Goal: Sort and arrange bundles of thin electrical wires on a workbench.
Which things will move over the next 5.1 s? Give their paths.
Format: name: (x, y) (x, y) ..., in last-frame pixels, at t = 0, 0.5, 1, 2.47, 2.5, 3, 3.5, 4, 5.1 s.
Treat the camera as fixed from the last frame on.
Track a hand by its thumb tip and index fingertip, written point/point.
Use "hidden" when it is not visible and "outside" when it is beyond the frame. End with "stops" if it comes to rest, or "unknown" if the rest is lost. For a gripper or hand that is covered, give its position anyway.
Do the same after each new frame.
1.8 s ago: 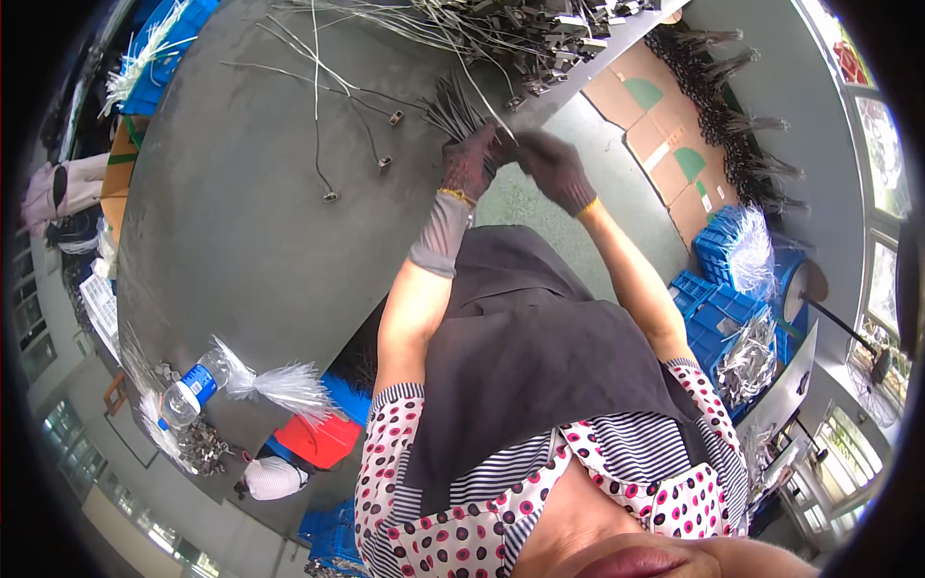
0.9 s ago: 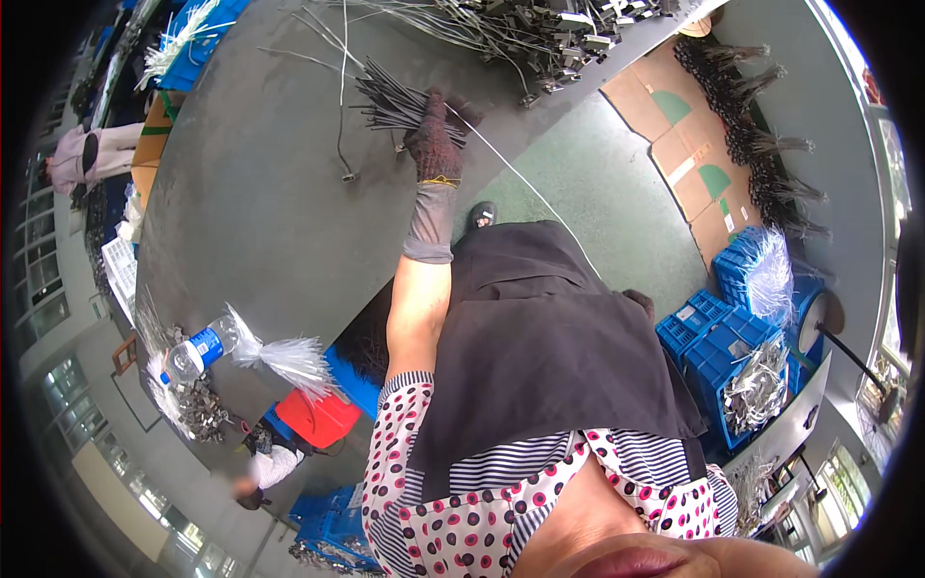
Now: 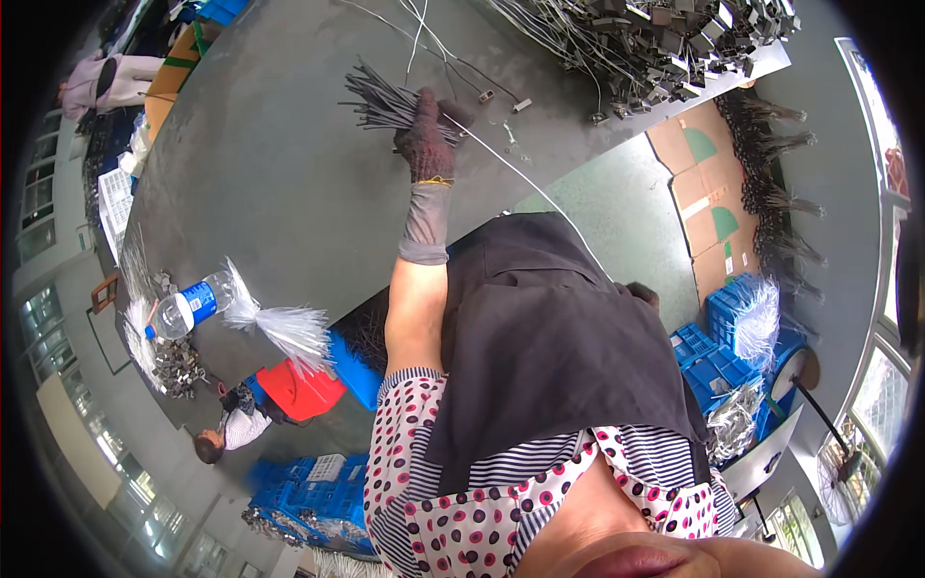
bundle of black sleeves: (399, 108) (506, 114) (490, 111) (381, 131) (383, 131) (329, 161) (377, 151) (543, 142) (371, 116)
wire with metal clip: (535, 188) (466, 74) (449, 88) hidden hidden hidden hidden hidden hidden
wire with metal clip: hidden hidden hidden (539, 198) (539, 195) (500, 202) (500, 202) (468, 51) (330, 117)
left hand: (426, 93)/(432, 97) (526, 135)/(529, 143) (499, 137)/(495, 135) (403, 115)/(411, 114) (408, 116)/(418, 117) (350, 141)/(360, 140) (410, 146)/(419, 145) (551, 155)/(549, 141) (394, 125)/(396, 131)
right hand: (616, 288)/(619, 296) (542, 128)/(546, 124) (557, 107)/(541, 123) (634, 292)/(633, 289) (631, 289)/(630, 286) (624, 277)/(625, 276) (610, 240)/(608, 236) (542, 148)/(533, 127) (423, 110)/(428, 106)

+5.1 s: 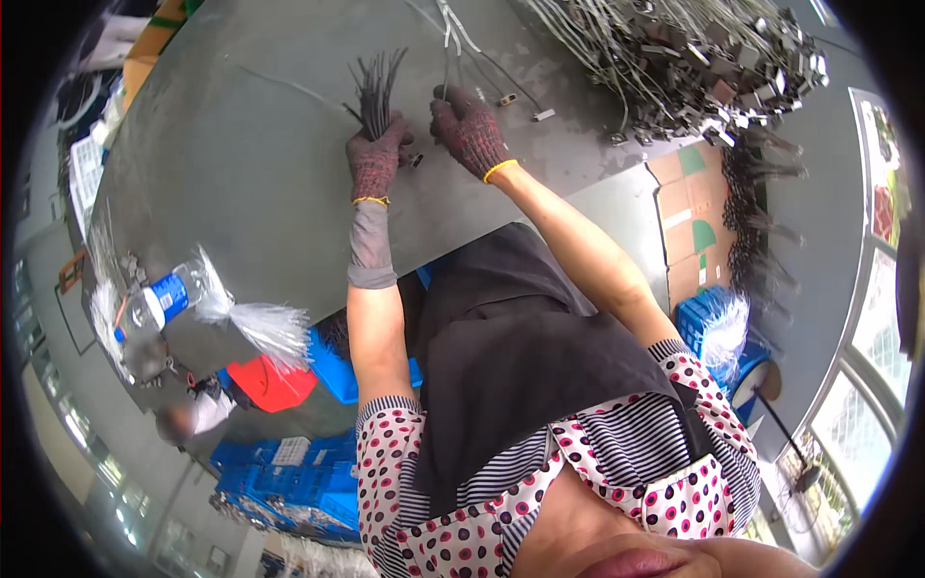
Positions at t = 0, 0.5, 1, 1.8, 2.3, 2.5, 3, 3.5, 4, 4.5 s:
bundle of black sleeves: (376, 104) (344, 105) (416, 77) (521, 102) (529, 106) (531, 125) (514, 119) (494, 85) (511, 109) (645, 163)
wire with metal clip: (332, 104) (335, 71) stops
wire with metal clip: hidden hidden hidden (591, 229) (597, 232) (576, 193) (512, 88) hidden hidden hidden
left hand: (402, 118)/(401, 123) (373, 103)/(389, 120) (459, 87)/(455, 85) (551, 109)/(558, 115) (557, 118)/(563, 124) (547, 127)/(553, 129) (545, 132)/(546, 128) (522, 110)/(505, 116) (536, 128)/(529, 134) (657, 207)/(662, 205)
right hand: (437, 105)/(440, 100) (460, 126)/(461, 119) (608, 130)/(616, 127) (606, 333)/(597, 338) (616, 322)/(609, 325) (608, 280)/(600, 284) (608, 179)/(588, 180) (672, 130)/(652, 121) (666, 154)/(661, 146) (657, 322)/(650, 318)

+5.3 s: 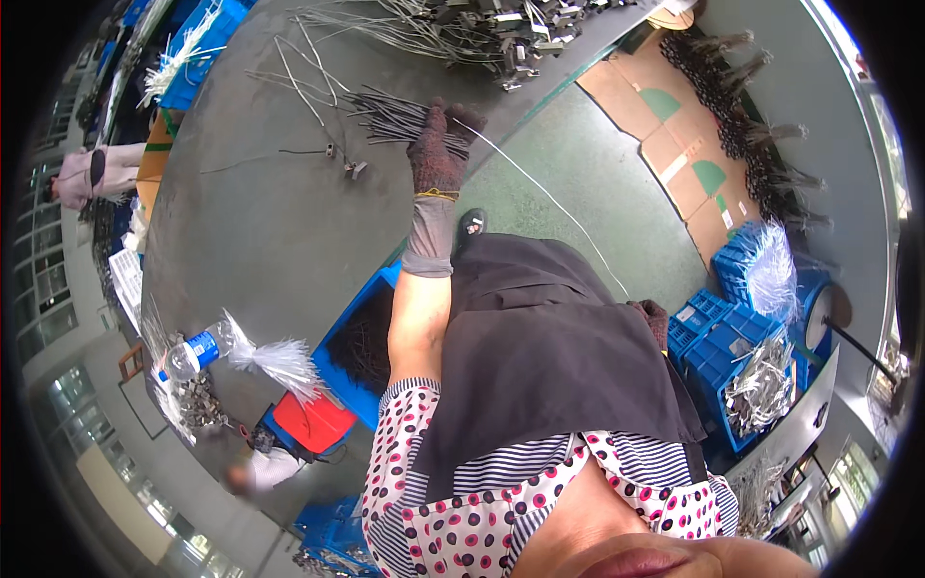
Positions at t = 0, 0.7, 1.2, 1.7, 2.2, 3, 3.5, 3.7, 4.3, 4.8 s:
bundle of black sleeves: (402, 120) (370, 139) (330, 145) (314, 158) (307, 181) (350, 180) (329, 181) (348, 171) (336, 154) (326, 174)
wire with metal clip: (556, 202) (505, 179) (451, 165) (467, 185) (456, 190) (437, 172) (328, 152) (294, 149) (273, 146) (273, 146)
left hand: (436, 111)/(443, 104) (410, 130)/(421, 127) (357, 128)/(366, 125) (335, 139)/(342, 136) (325, 158)/(334, 154) (373, 175)/(384, 170) (369, 163)/(387, 172) (379, 170)/(393, 176) (346, 166)/(354, 177) (339, 175)/(346, 172)
right hand: (630, 304)/(631, 312) (608, 260)/(613, 269) (561, 226)/(569, 233) (593, 265)/(597, 272) (594, 261)/(601, 268) (534, 199)/(542, 203) (469, 199)/(471, 207) (438, 176)/(441, 186) (329, 81)/(337, 77) (335, 54)/(345, 49)

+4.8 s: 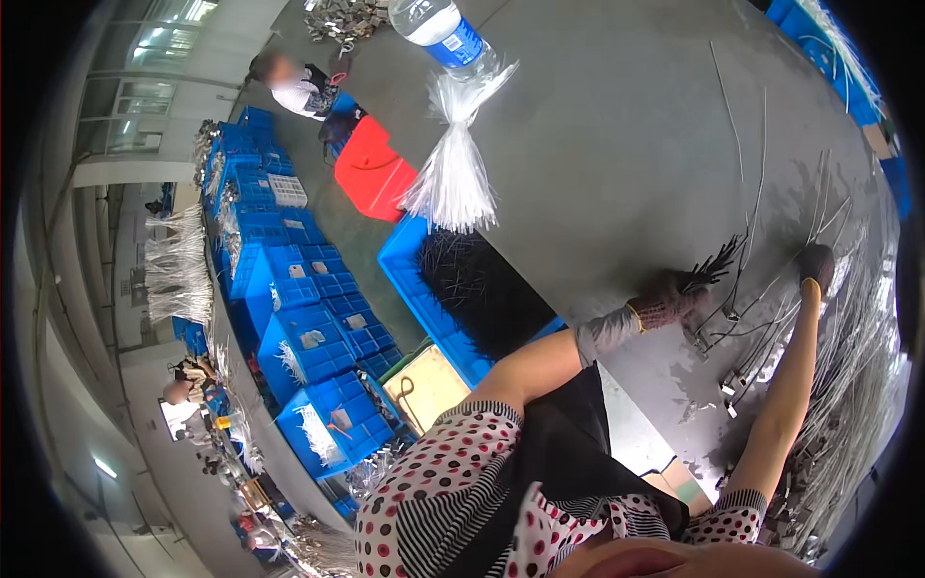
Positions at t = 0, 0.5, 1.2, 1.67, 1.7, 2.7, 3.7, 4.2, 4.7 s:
bundle of black sleeves: (710, 270) (766, 337) (779, 341) (810, 342) (813, 338) (775, 346) (727, 481) (747, 430) (733, 409)
wire with metal clip: hidden hidden hidden hidden hidden hidden (698, 498) (637, 482) (661, 462)
pile of wires with metal clips: (831, 419) (831, 419) (831, 419) (798, 483) (802, 477) (797, 457) stops
left hand: (706, 295)/(706, 295) (747, 352)/(750, 347) (752, 377)/(763, 368) (788, 383)/(792, 371) (791, 381)/(794, 370) (759, 385)/(753, 386) (704, 507)/(706, 504) (739, 458)/(740, 459) (724, 438)/(725, 439)
right hand: (814, 247)/(815, 255) (792, 353)/(793, 340) (726, 553)/(730, 540) (751, 484)/(749, 494) (752, 482)/(750, 492) (767, 510)/(768, 493) (596, 520)/(596, 514) (534, 499)/(528, 498) (580, 502)/(571, 503)

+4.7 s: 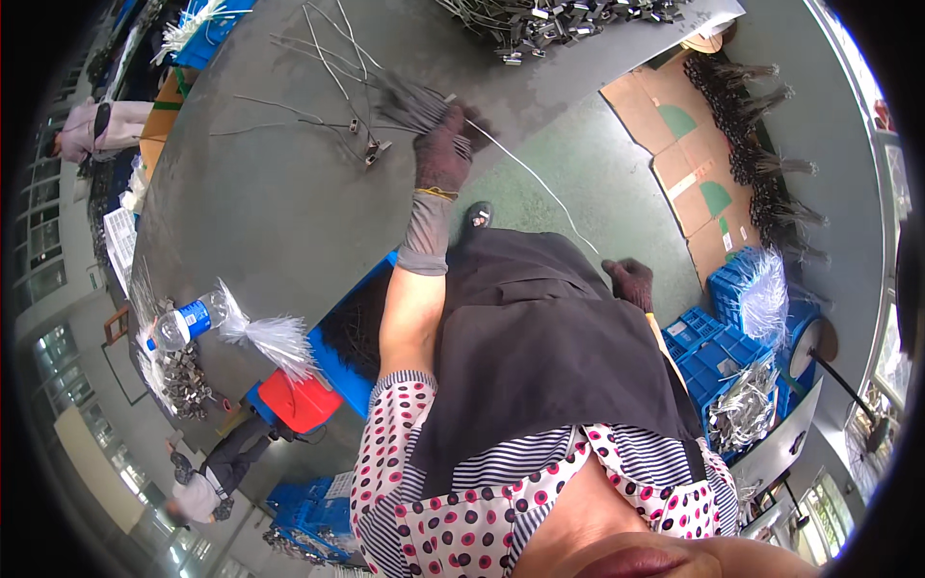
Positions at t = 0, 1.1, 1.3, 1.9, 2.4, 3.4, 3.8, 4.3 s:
bundle of black sleeves: (418, 111) (417, 78) (404, 87) (540, 101) (464, 93) (418, 94) (366, 91) (427, 62)
wire with metal clip: (528, 171) (367, 72) hidden hidden hidden hidden hidden hidden
wire with metal clip: hidden hidden hidden (585, 105) (585, 192) (369, 51) (355, 65) hidden
left hand: (456, 110)/(466, 106) (443, 90)/(443, 101) (417, 98)/(410, 105) (571, 126)/(574, 126) (499, 88)/(508, 88) (481, 108)/(484, 99) (409, 95)/(420, 86) (449, 81)/(448, 90)
right hand: (606, 261)/(612, 271) (500, 42)/(518, 29) (540, 9)/(562, 7) (618, 209)/(611, 205) (625, 307)/(626, 315) (515, 97)/(505, 108) (466, 109)/(462, 132) (530, 18)/(543, 4)

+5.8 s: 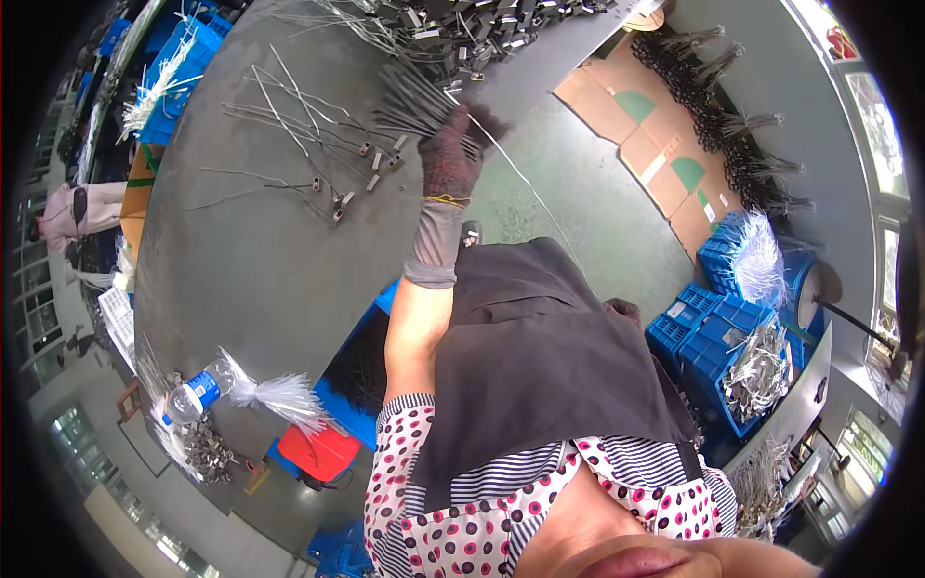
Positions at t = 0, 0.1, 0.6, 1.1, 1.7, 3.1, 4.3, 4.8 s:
bundle of black sleeves: (419, 111) (396, 113) (412, 141) (403, 130) (373, 117) (349, 162) (393, 137) (363, 134)
wire with metal clip: (528, 185) (522, 185) (509, 185) (360, 110) hidden hidden hidden hidden
wire with metal clip: hidden hidden hidden hidden hidden (511, 204) (345, 131) (341, 131)
left hand: (461, 109)/(472, 106) (436, 104)/(448, 99) (448, 134)/(458, 131) (441, 141)/(435, 132) (396, 128)/(396, 139) (374, 141)/(380, 136) (425, 134)/(433, 140) (379, 144)/(380, 159)
right hand: (603, 308)/(602, 311) (606, 307)/(605, 310) (587, 252)/(595, 260) (496, 162)/(493, 143) (465, 52)/(479, 52) (612, 290)/(611, 290) (442, 104)/(436, 135) (413, 48)/(414, 36)

